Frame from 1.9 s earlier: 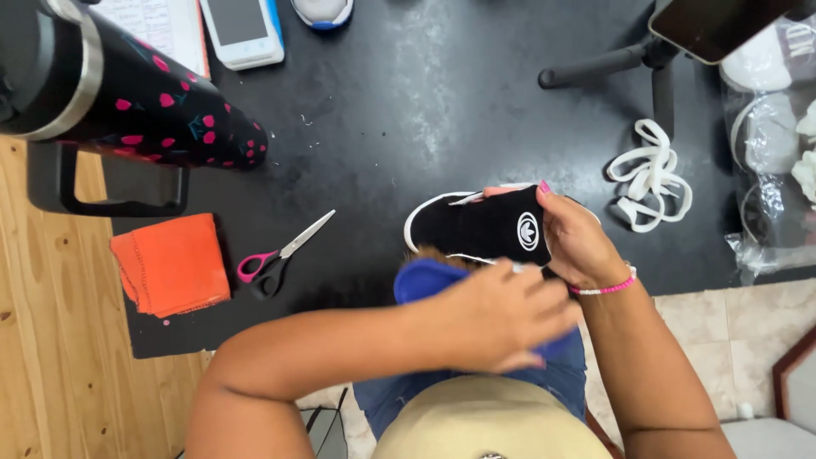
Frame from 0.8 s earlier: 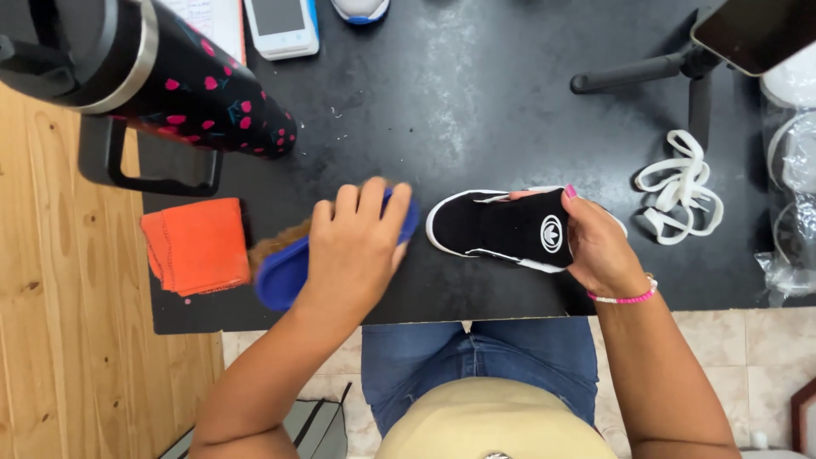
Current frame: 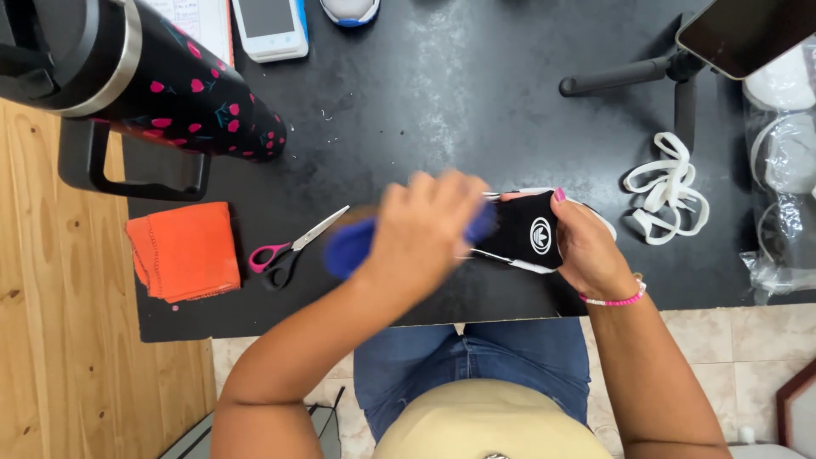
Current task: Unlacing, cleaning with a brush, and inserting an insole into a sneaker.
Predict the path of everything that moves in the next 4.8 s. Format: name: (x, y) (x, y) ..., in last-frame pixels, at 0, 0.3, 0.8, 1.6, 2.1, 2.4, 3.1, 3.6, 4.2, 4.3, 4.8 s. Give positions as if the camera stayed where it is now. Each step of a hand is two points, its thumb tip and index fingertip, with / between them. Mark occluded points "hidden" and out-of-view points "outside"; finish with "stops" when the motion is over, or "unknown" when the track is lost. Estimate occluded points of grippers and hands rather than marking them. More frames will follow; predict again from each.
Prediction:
black sneaker with white stripes: (513, 231) (525, 229) (507, 233) (509, 235) (511, 256) (532, 265) (508, 227) (538, 238) (573, 246) (577, 244) (564, 245)
blue brush with brown bristles: (408, 233) (436, 240) (357, 193) (406, 239) (330, 232) (420, 276) (579, 296) (429, 287) (329, 253) (330, 261) (464, 327)
left hand: (459, 243)/(478, 189) (496, 266)/(507, 198) (410, 193)/(416, 134) (463, 263)/(478, 200) (390, 245)/(405, 187) (478, 301)/(484, 233) (689, 350)/(724, 314) (515, 316)/(519, 257) (381, 247)/(348, 207) (371, 269)/(321, 223) (486, 346)/(476, 233)
right hand: (549, 190)/(508, 196) (552, 191)/(512, 195) (550, 193)/(506, 197) (547, 198)/(503, 201) (550, 249)/(508, 266) (552, 276)/(520, 273) (534, 289)/(528, 268) (525, 283)/(528, 298) (539, 270)/(540, 261) (543, 272)/(543, 259) (533, 284)/(519, 250)

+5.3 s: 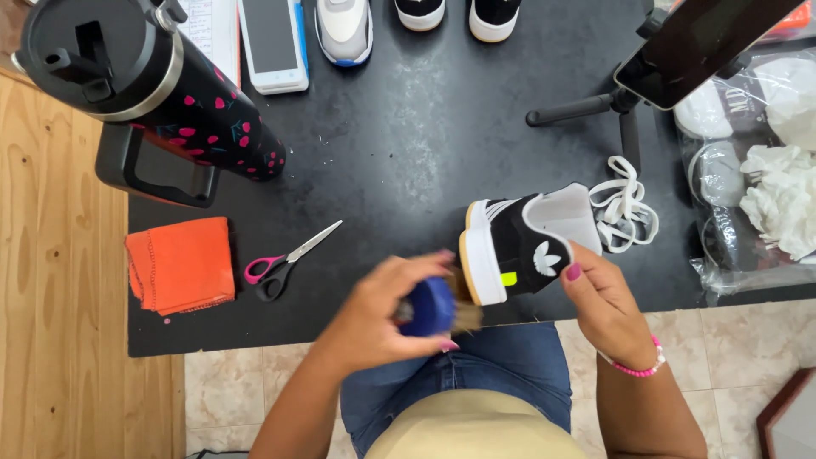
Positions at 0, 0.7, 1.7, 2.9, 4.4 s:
black sneaker with white stripes: (528, 242) (523, 265) (609, 307) (582, 291) (524, 251)
blue brush with brown bristles: (433, 306) (363, 283) (524, 287) (468, 286) (352, 130)
left hand: (456, 345)/(447, 268) (478, 317)/(468, 254) (594, 326)/(605, 275) (543, 305)/(534, 264) (402, 187)/(360, 143)
right hand: (568, 264)/(532, 251) (543, 281)/(525, 307) (671, 287)/(656, 307) (677, 276)/(666, 294) (587, 301)/(575, 317)

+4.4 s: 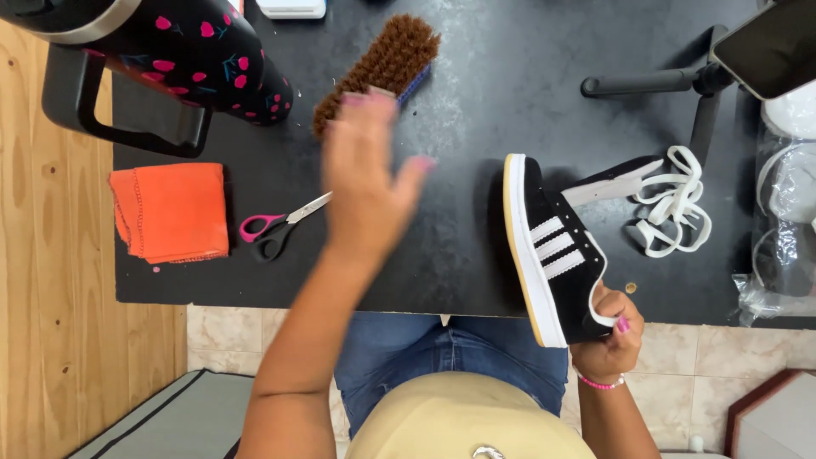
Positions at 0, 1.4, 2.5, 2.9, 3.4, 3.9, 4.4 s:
black sneaker with white stripes: (556, 249) (496, 248) stops
left hand: (428, 158)/(386, 100) (481, 231)/(466, 183) (477, 165)/(477, 174) (474, 163)/(474, 175) (479, 164)/(487, 162) stops
right hand: (621, 318)/(601, 330) (479, 333)/(490, 333) (499, 179)/(506, 172) (541, 169)/(543, 176) (519, 193)/(531, 189) (506, 179)/(517, 189) (570, 184)/(572, 192)

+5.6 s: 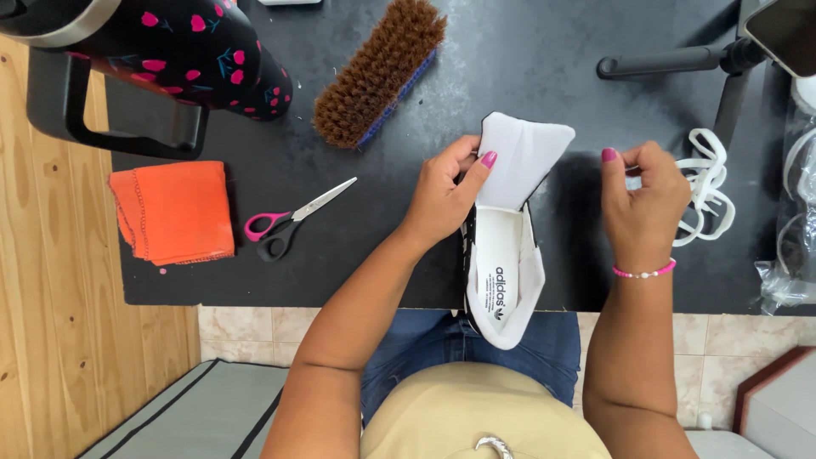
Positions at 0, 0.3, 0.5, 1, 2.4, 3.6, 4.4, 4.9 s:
black sneaker with white stripes: (504, 237) (504, 236) (505, 237) (504, 237) (492, 248) (496, 245) (513, 251) (515, 234)
left hand: (490, 158)/(501, 152) (491, 158)/(502, 151) (491, 157)/(501, 150) (492, 157)/(501, 152) (443, 256)/(449, 244) (437, 263)/(438, 246) (469, 274)/(464, 235) (484, 245)/(496, 178)
right hand: (614, 152)/(619, 172) (607, 167)/(593, 170) (522, 185)/(530, 178) (521, 173)/(532, 179) (504, 250)/(493, 244) (451, 247)/(451, 242) (507, 303)/(555, 276) (550, 257)/(557, 189)

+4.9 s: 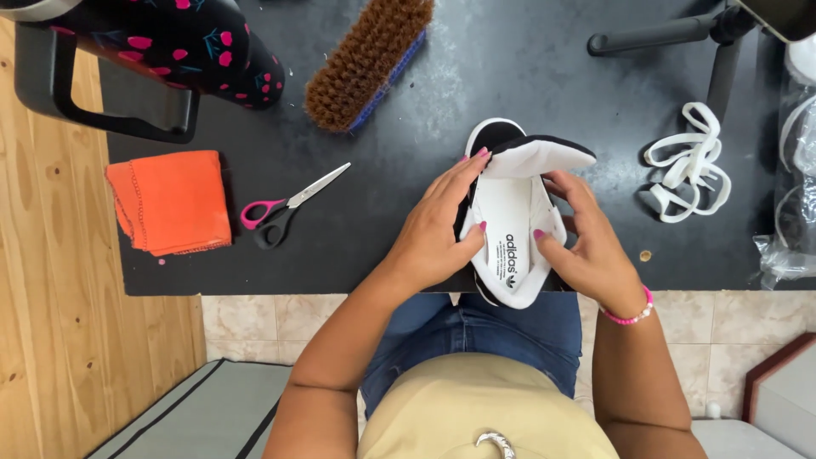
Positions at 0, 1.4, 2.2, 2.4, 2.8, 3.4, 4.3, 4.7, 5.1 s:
black sneaker with white stripes: (507, 214) (519, 200) (525, 203) (530, 207) (529, 206) (542, 207) (532, 227) (549, 208) (555, 211)
white Adidas insole: (506, 223) hidden (519, 193) (523, 207) (524, 201) (540, 200) (550, 224) (558, 215) (700, 176)
left hand: (477, 226)/(487, 157) (507, 145)/(490, 138) (509, 151)/(493, 147) (510, 153)/(495, 147) (514, 156)/(501, 145) (483, 211)/(471, 176) (505, 266)/(482, 227) (509, 255)/(482, 226) (509, 251)/(485, 228)
right hand: (544, 237)/(549, 168) (501, 203)/(481, 180) (527, 248)/(513, 226) (533, 255)/(538, 256) (539, 257)/(533, 246) (657, 203)/(623, 190) (581, 243)/(596, 197) (589, 207)/(614, 204) (784, 175)/(808, 176)

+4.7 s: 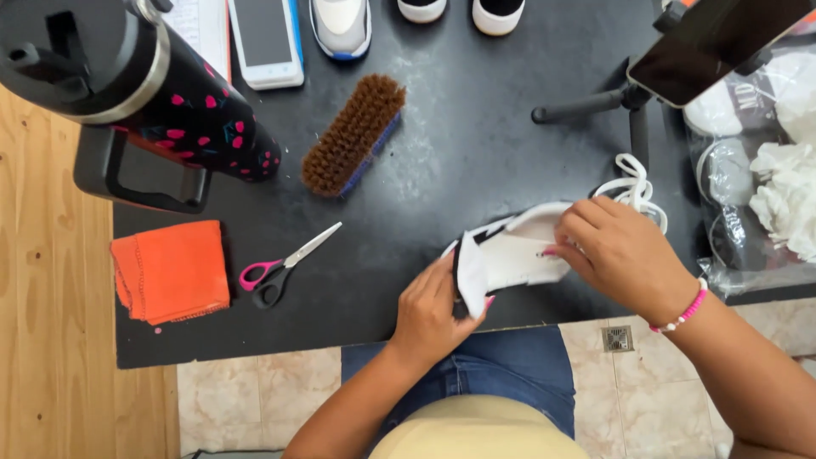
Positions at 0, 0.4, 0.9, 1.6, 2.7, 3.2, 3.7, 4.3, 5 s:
white Adidas insole: (523, 255) (626, 214) (580, 351) (423, 415) (371, 286) (363, 297) (379, 328) (414, 354) (421, 348)
pink and black scissors: (288, 263) (288, 263) (288, 263) (288, 263) (275, 258) (319, 391) (294, 400) (297, 330) (374, 349)
left hand: (488, 296)/(461, 271) (488, 293)/(464, 274) (526, 416)/(528, 328) (418, 413)/(400, 419) (264, 290)/(248, 279) (356, 381)/(351, 363) (338, 382)/(325, 385) (336, 323)/(324, 325) (361, 388)/(340, 390)
right hand: (549, 248)/(568, 243) (692, 209)/(710, 209) (629, 389)/(635, 359) (462, 407)/(447, 268) (373, 244)/(363, 237) (370, 251)/(362, 241) (414, 297)/(417, 275) (413, 326)/(412, 324) (437, 314)/(438, 319)

